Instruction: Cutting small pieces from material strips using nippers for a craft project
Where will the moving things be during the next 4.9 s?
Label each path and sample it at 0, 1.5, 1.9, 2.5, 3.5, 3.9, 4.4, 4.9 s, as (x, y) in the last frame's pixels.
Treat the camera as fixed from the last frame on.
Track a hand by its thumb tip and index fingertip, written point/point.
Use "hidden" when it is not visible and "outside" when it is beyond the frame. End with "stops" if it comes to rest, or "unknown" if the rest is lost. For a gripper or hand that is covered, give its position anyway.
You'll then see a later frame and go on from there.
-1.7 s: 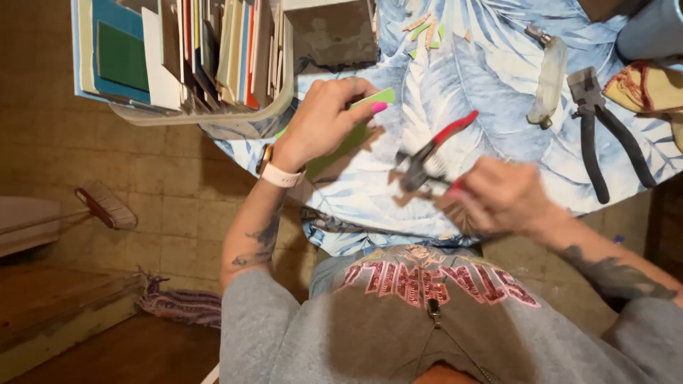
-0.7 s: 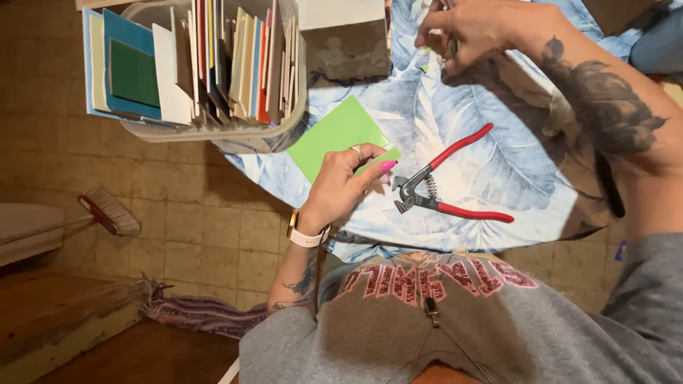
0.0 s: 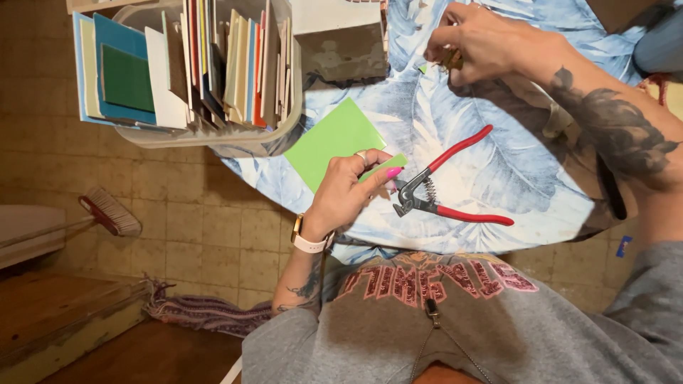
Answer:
red-handled tile nippers: (430, 190) (430, 190) (430, 190) (430, 190) (430, 190) (434, 194) (542, 100) (540, 99)
narrow green tile strip: (379, 170) (408, 160) (408, 159) (404, 160) (411, 156) (420, 146) (443, 100) (433, 117)
left hand: (399, 168)/(396, 178) (426, 161)/(428, 164) (424, 160)/(426, 162) (421, 164)/(424, 164) (431, 153)/(426, 166) (439, 154)/(438, 153) (454, 103)/(457, 104) (452, 115)/(430, 132)

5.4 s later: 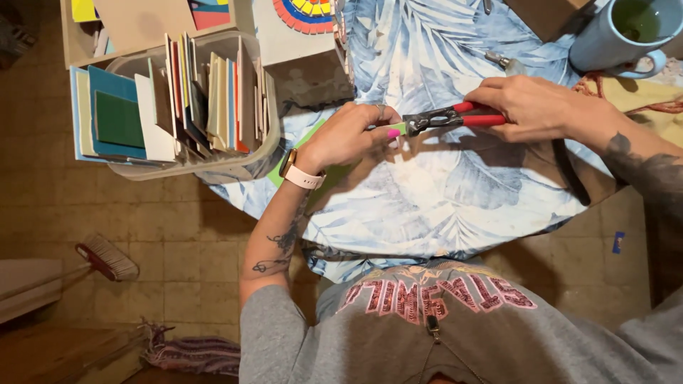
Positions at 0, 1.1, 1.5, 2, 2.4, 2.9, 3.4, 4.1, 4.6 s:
red-handled tile nippers: (452, 115) (448, 118) (450, 114) (453, 113) (454, 110) (433, 196) (430, 197) (433, 189) (469, 116)
narrow green tile strip: (384, 130) (382, 132) (385, 128) (386, 129) (382, 126) (371, 125) (363, 122) (377, 128) (369, 124)
left hand: (399, 131)/(396, 138) (396, 129)/(388, 141) (402, 127)/(389, 138) (403, 126)/(388, 141) (399, 123)/(390, 138) (387, 129)/(386, 132) (378, 120)/(376, 135) (389, 111)/(393, 96) (374, 129)/(376, 122)
right hand: (489, 126)/(466, 103) (475, 129)/(470, 115) (480, 123)/(470, 107) (493, 118)/(481, 107) (489, 121)/(472, 97) (437, 222)/(439, 170) (399, 160)/(388, 117) (435, 217)/(454, 210) (469, 148)/(461, 108)

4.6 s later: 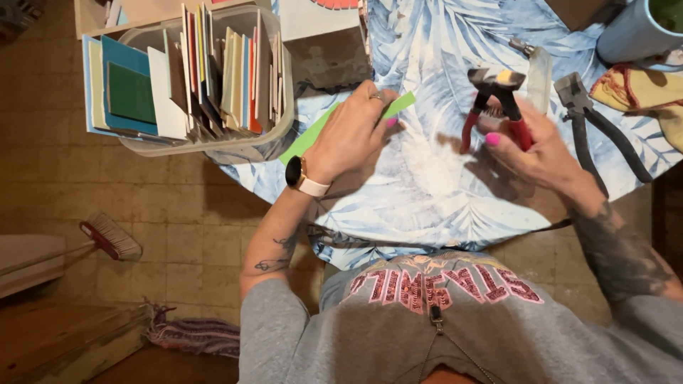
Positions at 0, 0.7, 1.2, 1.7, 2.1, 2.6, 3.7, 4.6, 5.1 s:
red-handled tile nippers: (495, 105) (502, 81) (498, 80) (484, 65) (478, 61) (483, 90) (485, 79) (471, 75) (482, 89)
narrow green tile strip: (391, 109) (389, 100) (392, 96) (388, 97) (385, 98) (357, 101) (386, 97) (389, 68) (401, 114)
left hand: (396, 114)/(398, 107) (377, 82)/(373, 74) (365, 88)/(367, 64) (364, 90)/(364, 68) (397, 96)/(396, 67) (392, 104)/(392, 87) (420, 102)/(417, 91) (431, 109)/(447, 78) (407, 119)/(417, 110)
right hand: (492, 138)/(486, 96) (465, 124)/(463, 111) (463, 120)/(459, 108) (446, 107)/(447, 95) (439, 107)/(440, 96) (497, 107)/(495, 88) (471, 114)/(471, 93) (448, 111)/(468, 103) (493, 111)/(492, 88)

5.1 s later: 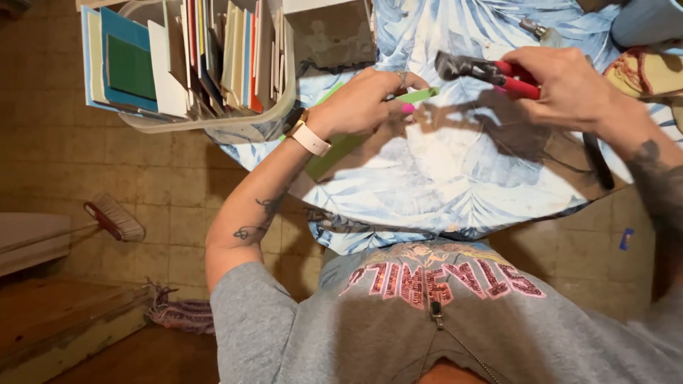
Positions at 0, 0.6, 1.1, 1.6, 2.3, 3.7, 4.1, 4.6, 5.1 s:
red-handled tile nippers: (494, 75) (483, 89) (534, 41) (488, 25) (486, 86) (489, 83) (487, 81) (486, 86) (487, 89)
narrow green tile strip: (409, 98) (414, 103) (397, 97) (392, 103) (408, 95) (421, 92) (421, 92) (420, 95) (420, 98)
left hand: (415, 103)/(425, 95) (418, 98)/(423, 102) (404, 120)/(435, 55) (400, 126)/(434, 72) (420, 97)/(417, 104) (435, 91)/(428, 99) (433, 91)/(428, 101) (434, 96)/(424, 106) (435, 98)/(421, 109)
right hand: (505, 97)/(505, 74) (526, 100)/(510, 83) (540, 72)/(535, 69) (438, 74)/(458, 63) (534, 98)/(513, 82) (535, 97)/(521, 83) (527, 92)/(524, 76) (522, 98)/(500, 76) (514, 102)/(496, 77)

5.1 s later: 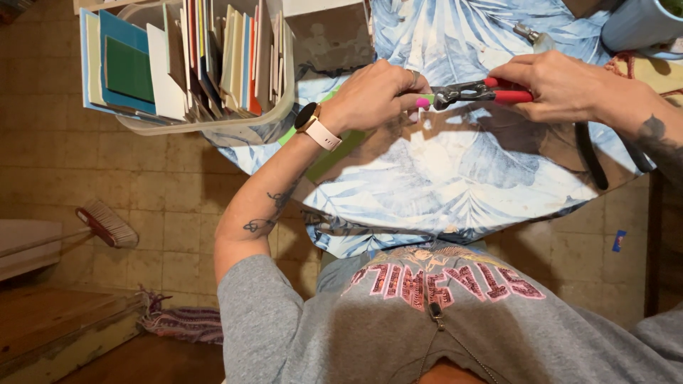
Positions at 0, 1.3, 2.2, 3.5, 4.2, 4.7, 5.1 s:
red-handled tile nippers: (482, 91) (506, 87) (438, 69) (456, 92) (454, 93) (454, 95) (455, 87)
narrow green tile strip: (417, 99) (390, 79) (370, 105) (396, 102) stops
left hand: (432, 99)/(418, 110) (392, 79)/(397, 99) (375, 108)/(379, 115) (402, 101)/(391, 119) stops
right hand: (509, 103)/(491, 80) (473, 111)/(469, 119) (417, 103)/(411, 105) (501, 104)/(485, 88) (501, 104)/(491, 92) (503, 103)/(490, 99) (496, 100)/(487, 86)

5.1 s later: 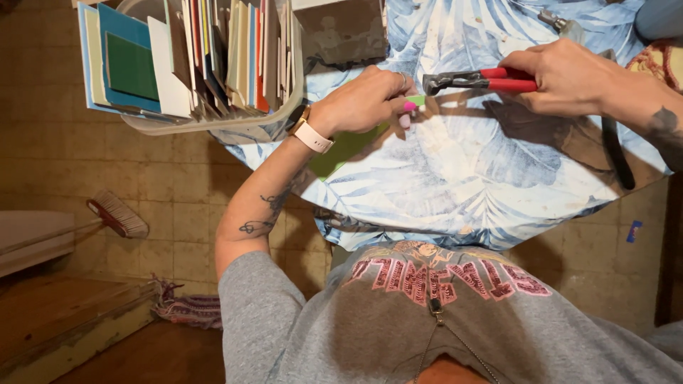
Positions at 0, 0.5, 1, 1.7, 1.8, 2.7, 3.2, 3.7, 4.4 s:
left hand: (420, 102)/(406, 117) (420, 100)/(406, 111) (423, 103)/(405, 116) (414, 101)/(416, 110) (417, 101)/(415, 114) (411, 97)/(417, 100) (412, 99)/(415, 103) (412, 100)/(415, 104) (413, 100)/(417, 98)
right hand: (520, 94)/(511, 79) (518, 97)/(503, 82) (524, 100)/(500, 80) (532, 97)/(522, 89) (526, 98)/(520, 86) (524, 91)/(507, 73) (515, 94)/(501, 76) (516, 95)/(501, 80) (520, 96)/(509, 83)

